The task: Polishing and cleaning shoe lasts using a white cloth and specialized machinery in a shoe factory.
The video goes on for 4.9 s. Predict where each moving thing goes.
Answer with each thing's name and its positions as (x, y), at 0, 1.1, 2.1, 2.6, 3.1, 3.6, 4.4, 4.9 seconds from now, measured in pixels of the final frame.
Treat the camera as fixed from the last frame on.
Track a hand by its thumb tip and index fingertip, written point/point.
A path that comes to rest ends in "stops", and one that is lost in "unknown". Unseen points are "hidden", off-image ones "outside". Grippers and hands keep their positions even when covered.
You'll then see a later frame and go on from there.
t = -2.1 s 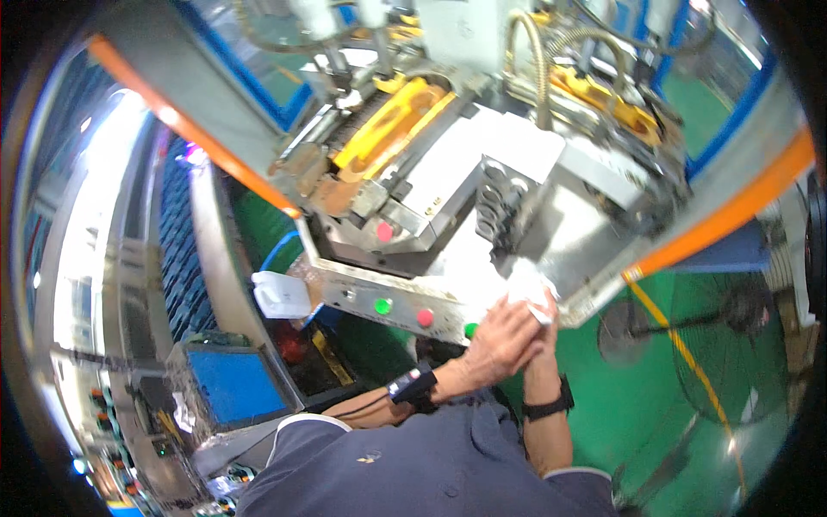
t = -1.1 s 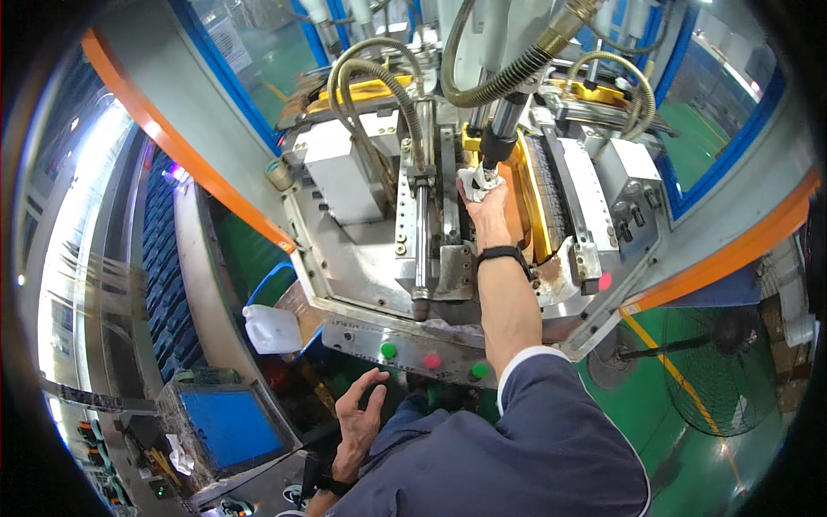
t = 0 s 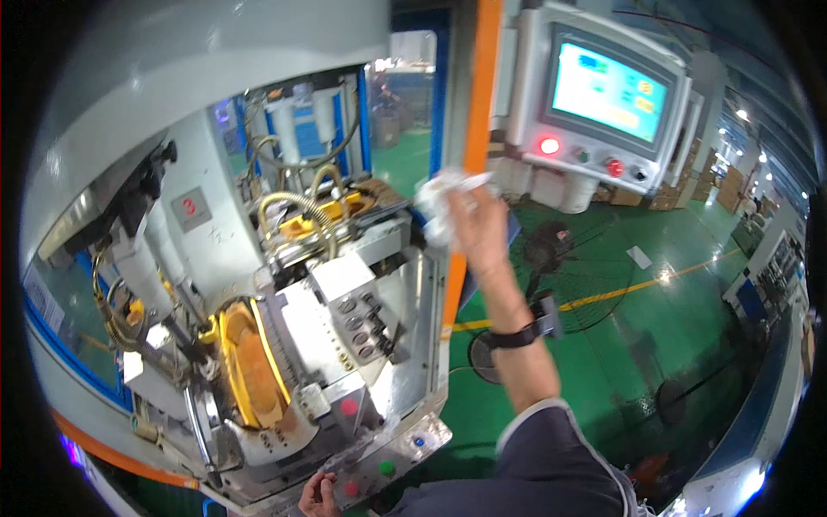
crumpled white cloth: (442, 207) (485, 413) (668, 458) hidden hidden hidden hidden hidden
left hand: (327, 481)/(320, 471) (397, 480)/(389, 469) (526, 428)/(519, 424) (524, 434)/(517, 431) (559, 465)/(560, 462) outside outside outside
right hand: (446, 196)/(447, 193) (498, 396)/(486, 396) (673, 449)/(667, 456) (584, 456)/(580, 456) outside unknown

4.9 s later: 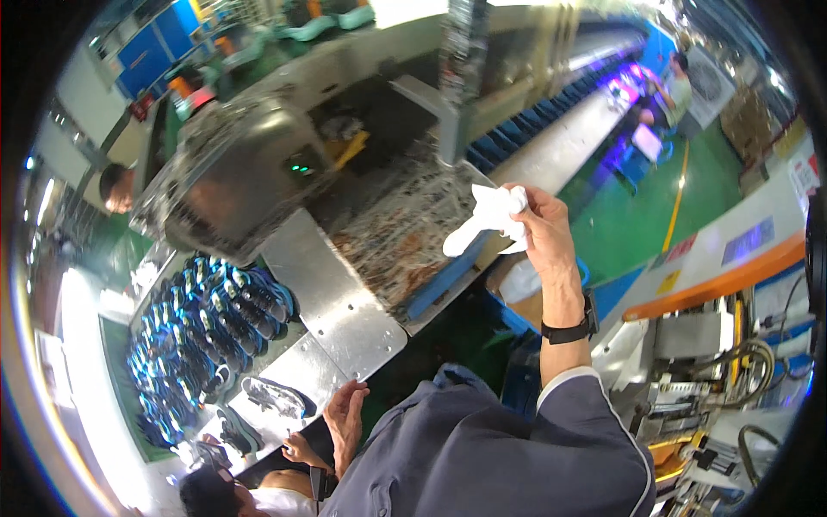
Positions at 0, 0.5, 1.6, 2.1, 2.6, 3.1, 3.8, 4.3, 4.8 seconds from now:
white cloth with a loose tail: (494, 215) (572, 252) (440, 385) (472, 372) (491, 362) (516, 390) (466, 434) (472, 455) (479, 448)
white plastic jug: (521, 280) (521, 280) (521, 280) (521, 280) (521, 280) (536, 274) (403, 398) (346, 370) hidden
left hand: (358, 393)/(356, 382) (440, 374)/(439, 350) (437, 388)/(425, 370) (416, 373)/(422, 362) (472, 331)/(469, 330) (535, 278)/(528, 269) (400, 404)/(393, 402) (337, 374)/(328, 370) (345, 374)/(337, 370)
right hand: (511, 213)/(509, 186) (584, 256)/(588, 236) (444, 391)/(437, 374) (476, 377)/(469, 361) (496, 366)/(497, 351) (519, 400)/(524, 386) (468, 437)/(470, 429) (474, 461)/(481, 455) (486, 454)/(488, 453)

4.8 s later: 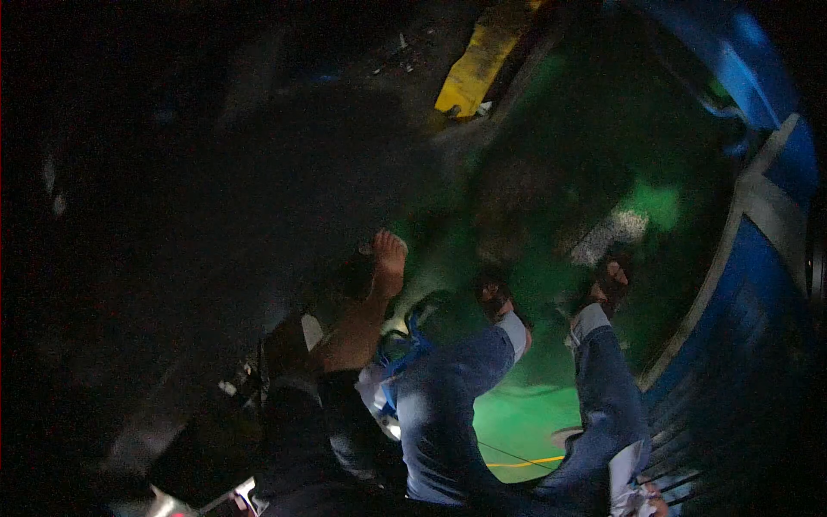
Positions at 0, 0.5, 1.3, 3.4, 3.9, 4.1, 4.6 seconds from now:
white cloth with a loose tail: (631, 489) (621, 502) hidden (94, 299) (151, 415) (217, 428) (117, 361)
right hand: (631, 514)/(638, 507) outside/(639, 499) unknown

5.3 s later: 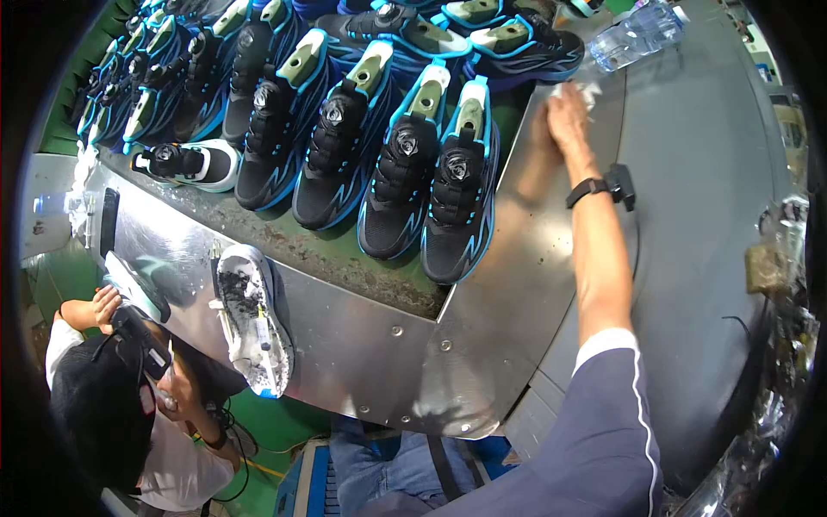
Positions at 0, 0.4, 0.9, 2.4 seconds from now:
white cloth with a loose tail: (576, 96) (507, 250) (498, 511) (697, 466)
left hand: (318, 494)/(323, 494) (305, 499)/(307, 496) (271, 510)/(268, 491) outside
right hand: (552, 98)/(564, 84) (489, 289)/(488, 264) (508, 514)/(519, 503) (679, 477)/(695, 460)

